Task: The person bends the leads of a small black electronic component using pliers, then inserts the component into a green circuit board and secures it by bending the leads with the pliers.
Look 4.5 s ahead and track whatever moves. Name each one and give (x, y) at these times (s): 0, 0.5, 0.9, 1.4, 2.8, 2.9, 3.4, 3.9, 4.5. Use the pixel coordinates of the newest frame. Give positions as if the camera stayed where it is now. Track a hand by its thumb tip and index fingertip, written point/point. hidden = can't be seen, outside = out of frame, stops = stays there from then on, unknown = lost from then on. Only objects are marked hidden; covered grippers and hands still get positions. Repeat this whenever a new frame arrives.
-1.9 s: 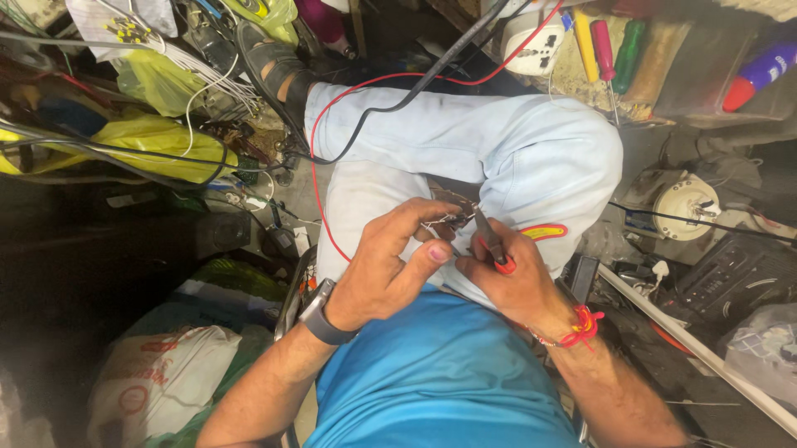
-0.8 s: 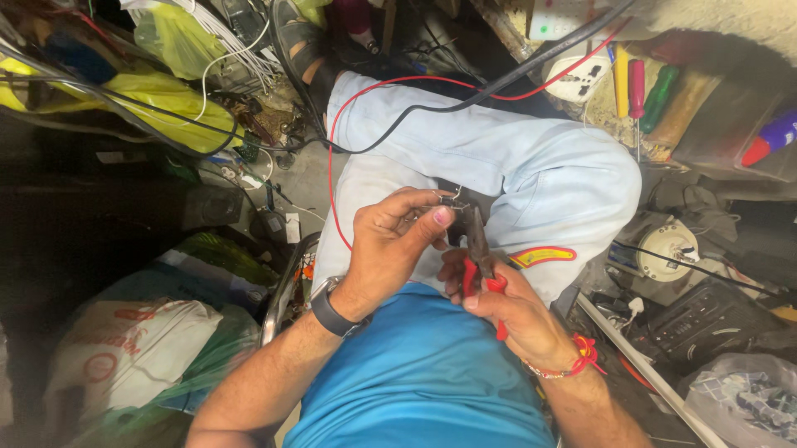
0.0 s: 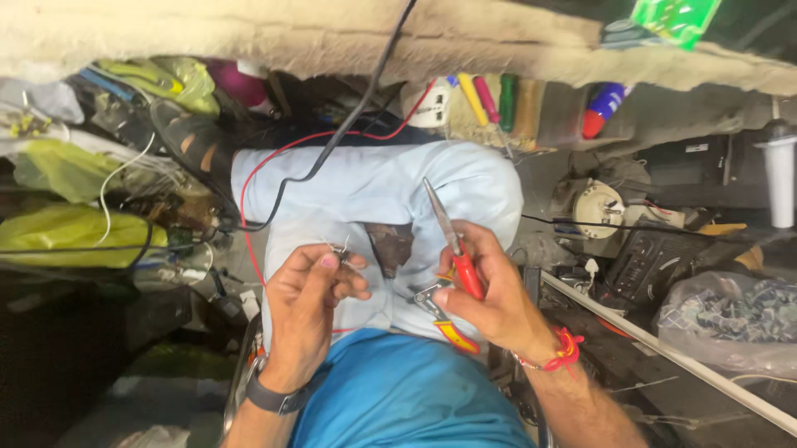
small black electronic component with wire leads: (340, 254) (357, 260) (347, 253) (320, 227) (294, 272) (282, 279) (256, 297) (242, 310) (240, 314)
red-handled needle-nose pliers: (457, 251) (512, 93) hidden hidden hidden hidden hidden hidden hidden
yellow and red handled wire cutter: (438, 305) (438, 305) (438, 305) (438, 305) (339, 302) (320, 305) (277, 324) (268, 339) (271, 339)
left hand: (327, 256)/(341, 254) (355, 271)/(355, 238) (346, 264)/(339, 234) (316, 233)/(301, 200) (296, 281)/(298, 259) (284, 287)/(282, 263) (258, 306)/(246, 273) (244, 319)/(222, 279) (243, 321)/(217, 284)
right hand: (442, 297)/(450, 229) (501, 106)/(510, 76) (468, 158)/(494, 124) unknown

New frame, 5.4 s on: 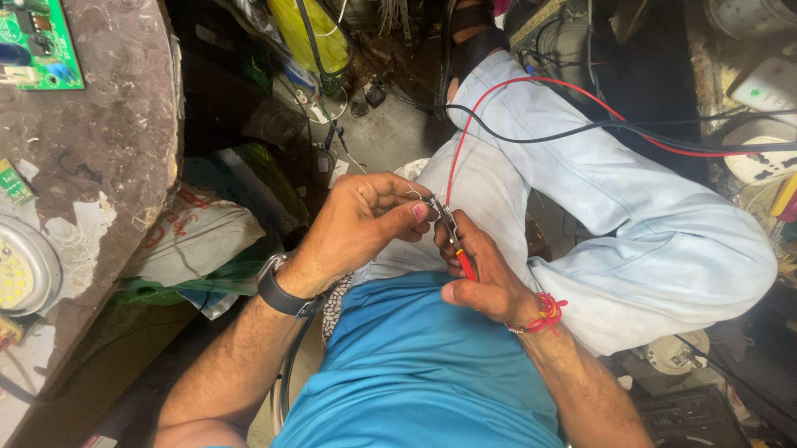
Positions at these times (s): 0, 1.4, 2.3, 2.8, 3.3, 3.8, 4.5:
small black electronic component with wire leads: (426, 202) (425, 206) (423, 187) (430, 186) (441, 200) (442, 202) (437, 174)
yellow and red handled wire cutter: (457, 245) (453, 248) (476, 235) (475, 236) (474, 244) (474, 246) (645, 337)
left hand: (422, 208)/(430, 198) (425, 209)/(430, 215) (421, 192)/(429, 168) (424, 188)/(419, 178) (437, 205)/(426, 199) (436, 209)/(418, 211) (431, 180)/(429, 152)
right hand: (453, 296)/(440, 247) (447, 289)/(441, 252) (476, 283)/(440, 221) (470, 287)/(437, 228) (462, 295)/(431, 216) (454, 291)/(450, 249) (532, 332)/(580, 287)

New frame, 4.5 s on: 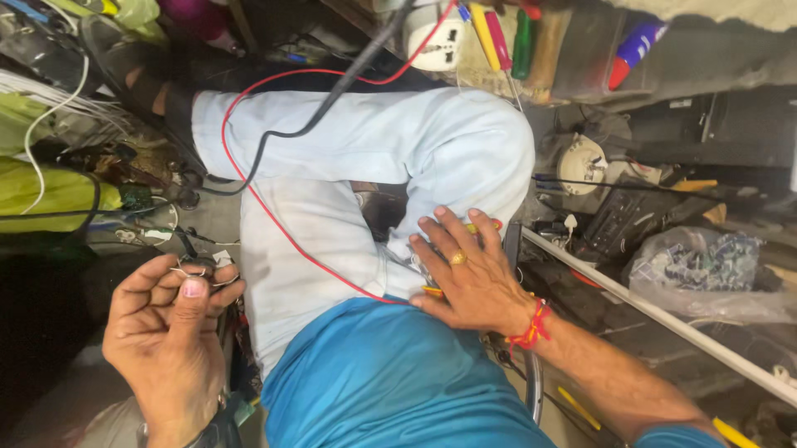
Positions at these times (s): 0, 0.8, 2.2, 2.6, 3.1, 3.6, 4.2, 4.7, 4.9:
small black electronic component with wire leads: (196, 268) (293, 245) (305, 234) (309, 241) (301, 244) (300, 245) (300, 255) (297, 266) (313, 268)
red-handled needle-nose pliers: (529, 10) hidden (371, 260) (373, 257) (373, 247) (367, 252) (369, 251) (377, 260) (380, 257)
yellow and red handled wire cutter: (436, 271) (441, 248) stops
left hand: (195, 277)/(173, 254) (287, 252)/(284, 222) (307, 247)/(294, 231) (309, 247)/(272, 219) (309, 272)/(257, 235) (306, 253)/(282, 235) (299, 263)/(296, 262) (298, 275)/(297, 273) (305, 269)/(317, 283)
right hand: (410, 301)/(411, 238) (506, 21)/outside (348, 284)/(353, 247) (356, 266)/(366, 261) (357, 259)/(373, 251) (354, 265)/(369, 256) (365, 253)/(363, 243) (373, 273)/(378, 256) (372, 265)/(377, 254)

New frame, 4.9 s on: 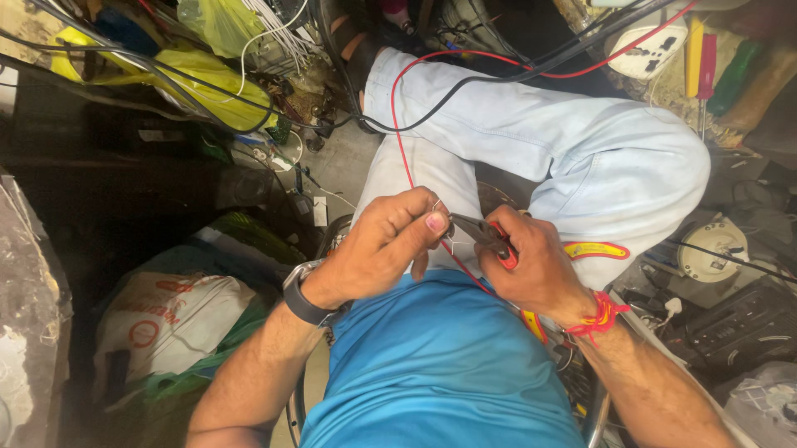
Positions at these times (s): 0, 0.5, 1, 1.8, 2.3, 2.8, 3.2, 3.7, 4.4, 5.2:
small black electronic component with wire leads: (445, 220) (463, 241) (465, 212) (505, 203) (600, 166) (772, 186) outside outside outside outside
red-handled needle-nose pliers: (496, 241) (497, 237) (527, 219) (755, 50) outside outside outside hidden hidden hidden
left hand: (441, 218)/(440, 236) (455, 227)/(459, 252) (450, 212)/(466, 211) (491, 199)/(507, 187) (579, 175)/(590, 159) (732, 195)/(775, 161) outside unknown
right hand: (484, 246)/(493, 237) (479, 247)/(488, 226) (502, 263)/(499, 211) (724, 72)/(771, 66) (729, 44)/(780, 10) (772, 227)/outside outside outside outside outside

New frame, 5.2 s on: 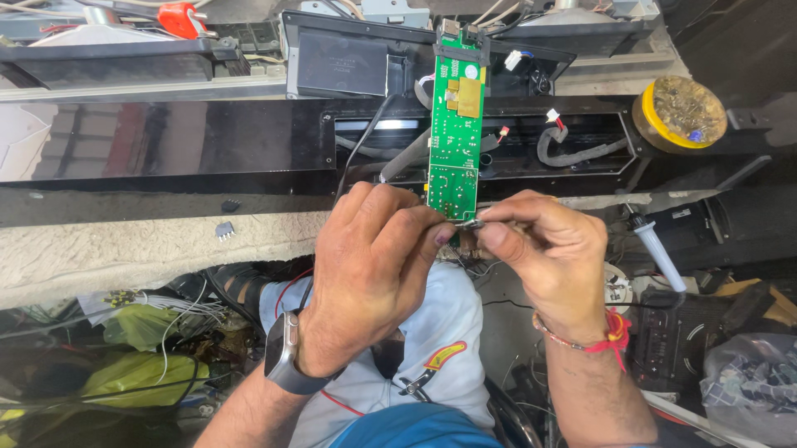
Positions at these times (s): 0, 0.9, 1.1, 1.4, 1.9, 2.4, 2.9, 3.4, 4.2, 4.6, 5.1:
small black electronic component with wire leads: (468, 224) (461, 203) (459, 204) (458, 202) (457, 206) (456, 208) (457, 208) (457, 204) (457, 206) (454, 203) (457, 199)
left hand: (445, 231)/(434, 220) (442, 226)/(428, 208) (440, 225)/(435, 197) (434, 229)/(437, 197) (425, 235)/(445, 200) (431, 233)/(444, 200) (446, 223)/(447, 196) (446, 221)/(446, 199) (446, 227)/(446, 202) (444, 222)/(443, 197) (439, 214)/(438, 193)
right hand: (484, 228)/(487, 211) (476, 210)/(481, 194) (474, 211)/(477, 193) (472, 209)/(477, 193) (473, 210)/(476, 195) (472, 211)/(476, 198) (471, 212)/(474, 193) (470, 213)/(468, 196) (470, 216)/(467, 196) (467, 213)/(465, 193) (472, 206)/(473, 185)

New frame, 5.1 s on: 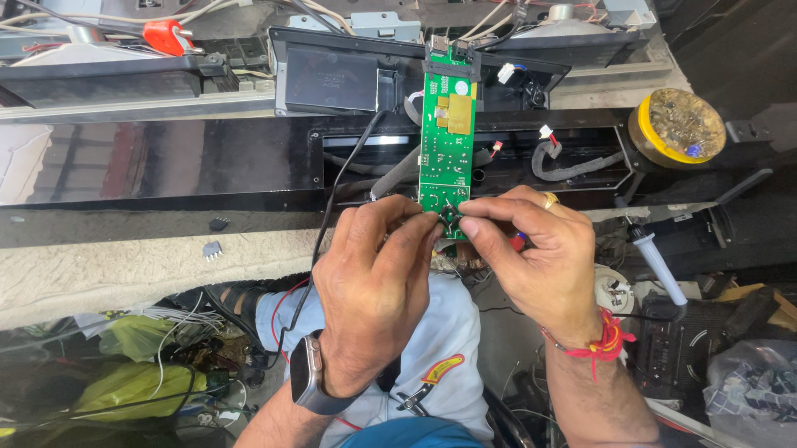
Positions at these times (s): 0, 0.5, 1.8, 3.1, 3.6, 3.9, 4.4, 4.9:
left hand: (431, 232)/(429, 212) (435, 226)/(431, 209) (434, 229)/(432, 209) (428, 242)/(430, 222) (434, 241)/(433, 222) (434, 245)/(435, 222) (431, 255)/(422, 214) (423, 249)/(445, 216)

